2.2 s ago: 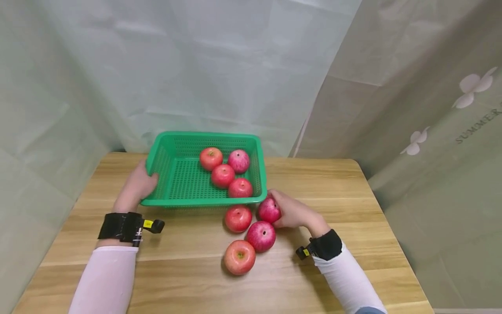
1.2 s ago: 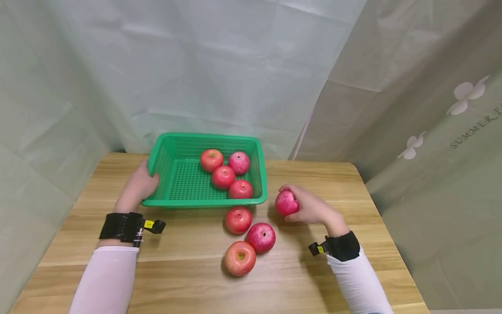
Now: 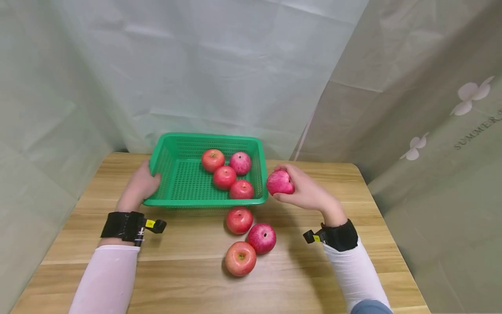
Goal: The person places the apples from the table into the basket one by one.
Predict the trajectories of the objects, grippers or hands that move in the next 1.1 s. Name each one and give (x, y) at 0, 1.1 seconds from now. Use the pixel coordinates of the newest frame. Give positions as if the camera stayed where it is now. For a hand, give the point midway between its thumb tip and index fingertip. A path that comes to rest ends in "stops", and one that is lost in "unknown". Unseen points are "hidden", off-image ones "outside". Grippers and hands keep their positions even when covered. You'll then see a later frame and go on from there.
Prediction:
dark pinkish-red apple: (281, 183) (223, 183)
right hand: (267, 184) (207, 187)

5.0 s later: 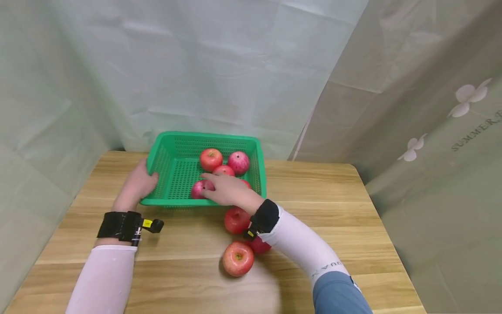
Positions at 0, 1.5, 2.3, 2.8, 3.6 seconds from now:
left hand: (143, 166) (144, 166) (140, 162) (138, 157) (191, 173)
right hand: (192, 183) (245, 163) stops

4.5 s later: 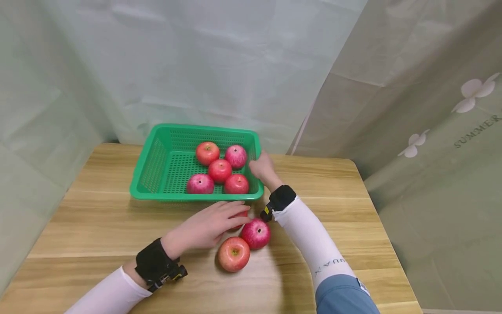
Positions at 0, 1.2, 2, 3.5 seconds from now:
red apple: hidden (224, 225) (220, 226) (194, 215)

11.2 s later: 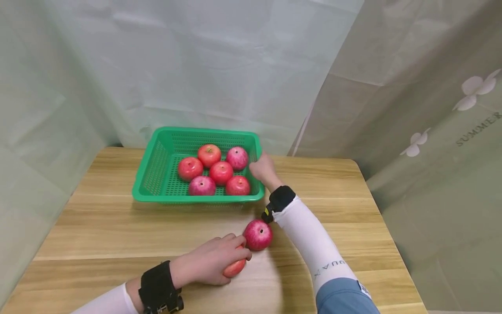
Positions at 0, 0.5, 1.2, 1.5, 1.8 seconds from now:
orange-red apple: (231, 260) (230, 260) (219, 247) (206, 229) (190, 210)
left hand: (233, 272) (231, 271) (221, 255) (210, 235) (197, 217)

